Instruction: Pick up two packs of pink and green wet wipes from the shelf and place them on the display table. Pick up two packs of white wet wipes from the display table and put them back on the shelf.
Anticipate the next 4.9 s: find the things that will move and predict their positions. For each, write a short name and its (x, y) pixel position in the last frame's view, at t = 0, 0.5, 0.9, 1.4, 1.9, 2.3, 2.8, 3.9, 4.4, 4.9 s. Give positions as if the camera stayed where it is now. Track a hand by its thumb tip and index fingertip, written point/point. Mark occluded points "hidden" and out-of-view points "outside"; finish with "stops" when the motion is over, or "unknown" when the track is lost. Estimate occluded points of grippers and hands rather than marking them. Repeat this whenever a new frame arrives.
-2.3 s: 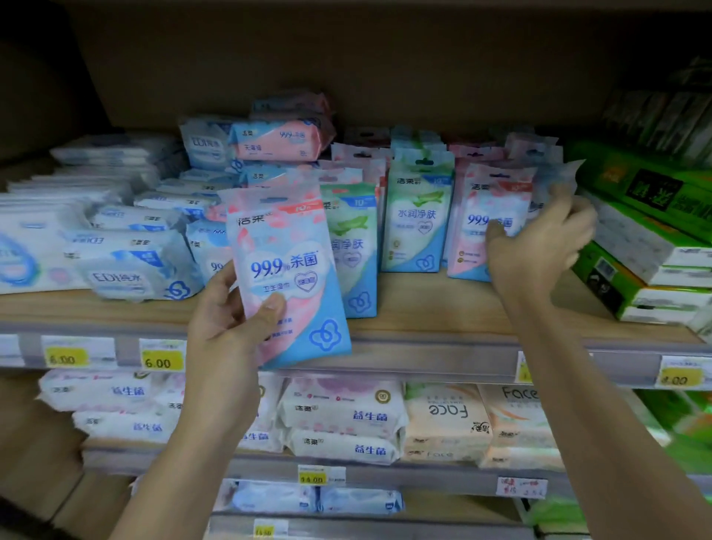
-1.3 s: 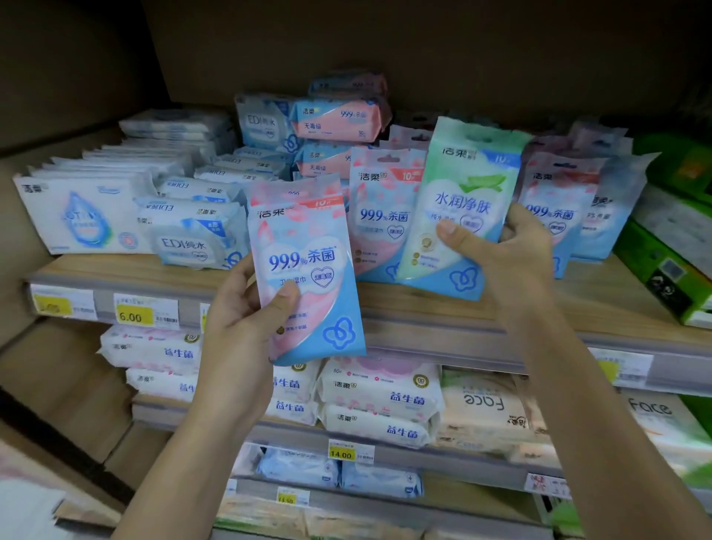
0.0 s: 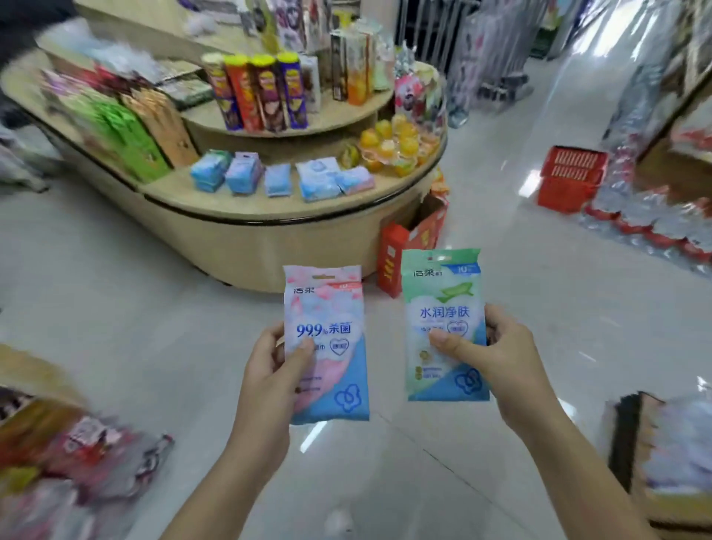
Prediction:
pink and blue 99.9% wipes hanging pouch: (326, 343) (232, 195) (199, 180) (141, 148) (151, 137) (150, 134) (171, 131) (242, 164) stops
green and blue wipes hanging pouch: (444, 325) (312, 209) (248, 144) (208, 141) (203, 151) (210, 161) stops
left hand: (302, 332)/(303, 320) (220, 191)/(217, 187) (187, 176)/(186, 178) (130, 141)/(132, 144) (142, 133)/(141, 137) (143, 132)/(142, 133) (166, 127)/(168, 129) (239, 167)/(233, 163) (267, 148)/(273, 145) (313, 167)/(304, 177)
right hand: (424, 335)/(436, 317) (303, 213)/(312, 207) (238, 146)/(246, 144) (197, 139)/(205, 139) (195, 149)/(204, 150) (203, 154)/(215, 160) (208, 147)/(220, 150) (243, 165)/(258, 168) (310, 142)/(315, 142) (329, 163)/(336, 165)

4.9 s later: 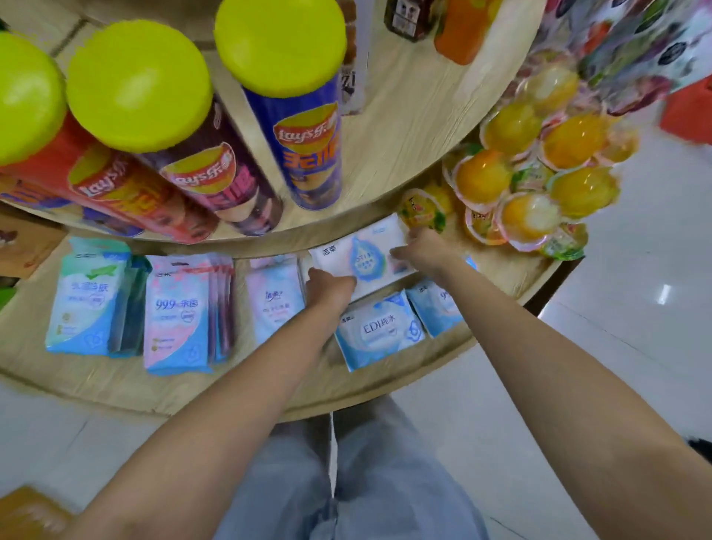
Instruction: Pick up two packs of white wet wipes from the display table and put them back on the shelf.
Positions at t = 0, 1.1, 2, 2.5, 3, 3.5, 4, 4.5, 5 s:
white Lotion wipes pack: (363, 257) (347, 279) outside outside hidden hidden hidden hidden hidden
white Lotion wipes pack: hidden (457, 265) outside outside hidden hidden hidden hidden hidden
left hand: (359, 277)/(332, 272) (324, 280)/(325, 263) outside outside unknown
right hand: (390, 250)/(402, 242) (490, 272)/(486, 258) outside outside unknown

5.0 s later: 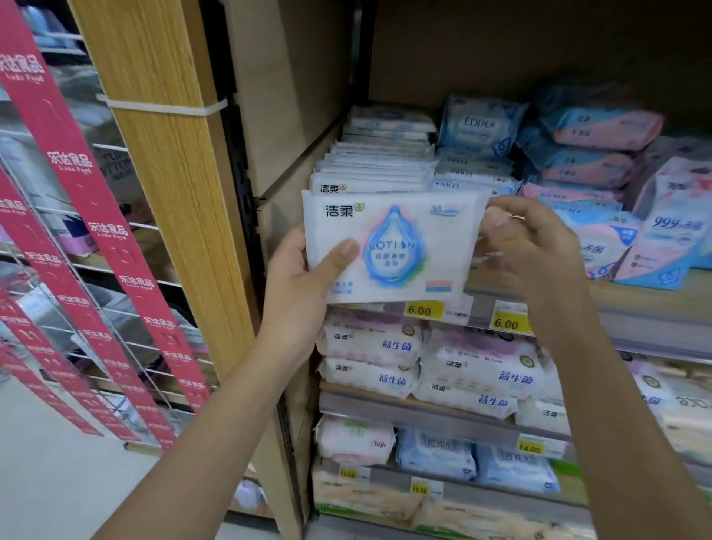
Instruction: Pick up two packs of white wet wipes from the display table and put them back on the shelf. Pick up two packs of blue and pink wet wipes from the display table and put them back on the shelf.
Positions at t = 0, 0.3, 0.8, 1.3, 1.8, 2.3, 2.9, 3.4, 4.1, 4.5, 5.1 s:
white Lotion wipes pack: (394, 246) (386, 217) (372, 227) stops
left hand: (355, 245)/(347, 223) (352, 210)/(329, 193) (338, 227)/(322, 190) (344, 379)/(353, 367) outside unknown
right hand: (480, 208)/(480, 207) (426, 218)/(449, 198) (418, 231)/(434, 212) (394, 370)/(387, 366) outside unknown

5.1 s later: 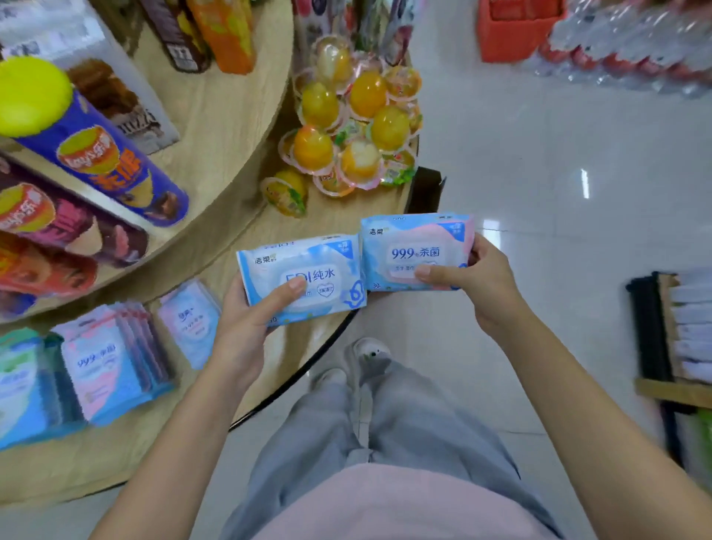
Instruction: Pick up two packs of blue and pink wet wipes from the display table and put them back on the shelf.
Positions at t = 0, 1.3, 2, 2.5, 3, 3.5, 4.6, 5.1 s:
blue and white EDI wipes pack: (303, 278) outside hidden hidden hidden hidden hidden hidden
left hand: (309, 284)/(296, 256) outside unknown

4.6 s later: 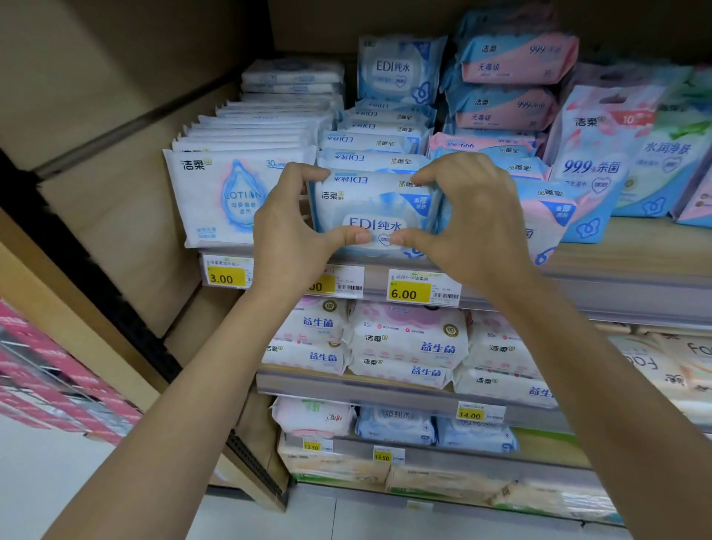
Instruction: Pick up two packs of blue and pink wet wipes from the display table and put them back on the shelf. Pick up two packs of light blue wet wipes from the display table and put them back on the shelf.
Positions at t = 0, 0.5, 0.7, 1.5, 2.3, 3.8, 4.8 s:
left hand: (378, 231)/(329, 178) (321, 229)/(309, 192) (311, 338)/(316, 316) outside unknown
right hand: (390, 238)/(413, 186) (437, 202)/(445, 177) (407, 306)/(399, 300) outside unknown

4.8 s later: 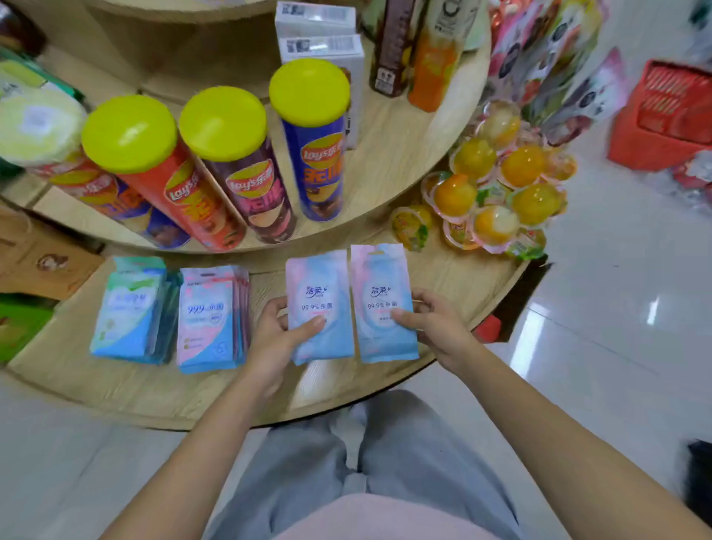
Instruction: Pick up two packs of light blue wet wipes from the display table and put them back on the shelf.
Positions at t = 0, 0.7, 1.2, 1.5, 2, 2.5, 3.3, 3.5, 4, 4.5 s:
pastel light blue wipes pouch: (319, 306) outside outside outside hidden hidden hidden hidden hidden hidden
pastel light blue wipes pouch: (384, 303) outside outside hidden hidden hidden hidden hidden hidden hidden
left hand: (324, 327)/(304, 304) outside outside unknown
right hand: (393, 318)/(397, 301) outside outside unknown

